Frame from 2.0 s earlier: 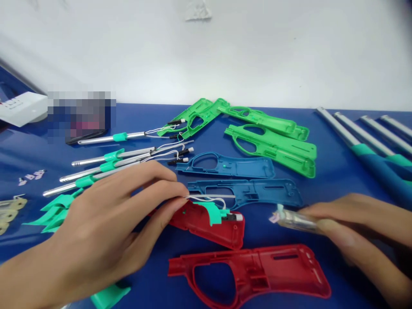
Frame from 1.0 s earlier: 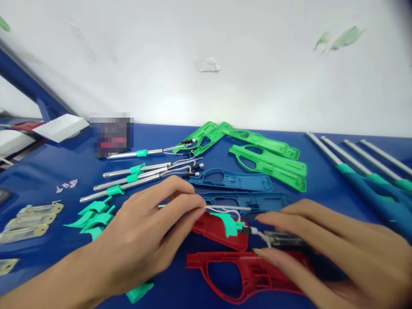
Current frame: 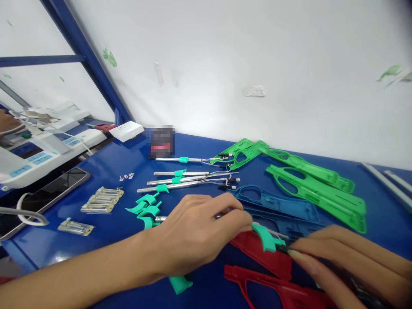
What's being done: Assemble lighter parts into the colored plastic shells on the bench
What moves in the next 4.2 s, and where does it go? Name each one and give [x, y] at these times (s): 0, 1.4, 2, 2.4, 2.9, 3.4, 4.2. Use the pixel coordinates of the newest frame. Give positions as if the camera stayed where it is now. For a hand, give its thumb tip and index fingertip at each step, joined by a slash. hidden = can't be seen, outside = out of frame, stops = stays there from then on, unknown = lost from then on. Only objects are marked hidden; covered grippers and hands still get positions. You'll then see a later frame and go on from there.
metal tube with wires and igniter: [203, 223] hidden [201, 164] [193, 168] [184, 175] stops
green plastic trigger: [266, 239] [148, 229] stops
clear lighter gas tank: hidden [338, 280] [338, 280] [338, 280] [338, 280] [347, 268] outside
small white valve lever: hidden [305, 269] [305, 269] [305, 269] [305, 269] [314, 259] [291, 300]
left hand: [243, 223]/[248, 226] [155, 224]/[168, 205] [169, 162]/[175, 161] [169, 166]/[173, 168] [168, 159]/[175, 151] [221, 210]/[250, 208] [305, 285]/outside

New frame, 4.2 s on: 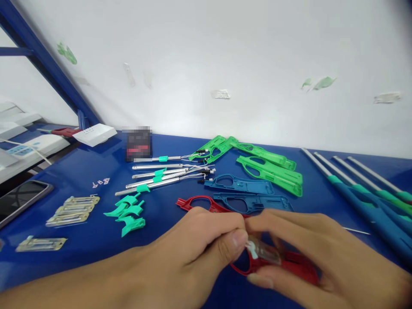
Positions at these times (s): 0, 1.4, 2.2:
clear lighter gas tank: [264, 252] [176, 193] [41, 245]
small white valve lever: [249, 246] [95, 187] hidden
left hand: [252, 229]/[233, 270] [83, 185]/[92, 187] [28, 250]/[38, 228]
right hand: [254, 264]/[241, 239] [169, 204]/[163, 197] [44, 301]/[20, 288]

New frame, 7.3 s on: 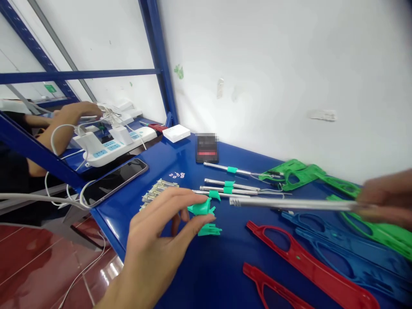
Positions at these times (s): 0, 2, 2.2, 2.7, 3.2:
metal tube with wires and igniter: hidden [279, 239] [247, 186] [239, 176] [241, 184]
green plastic sleeve: [201, 208] [260, 233] [236, 180] [223, 171] [226, 180]
left hand: [204, 209]/[206, 206] [268, 242]/[264, 229] [238, 190]/[238, 187] [228, 177]/[226, 172] [228, 176]/[225, 173]

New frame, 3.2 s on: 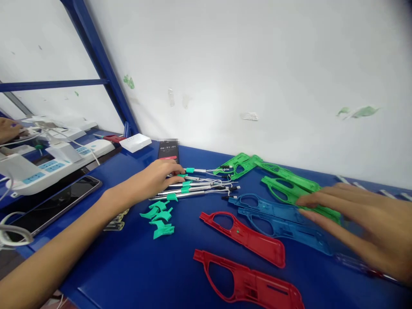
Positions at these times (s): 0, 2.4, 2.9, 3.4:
right hand: [312, 215]/[295, 206] outside outside outside

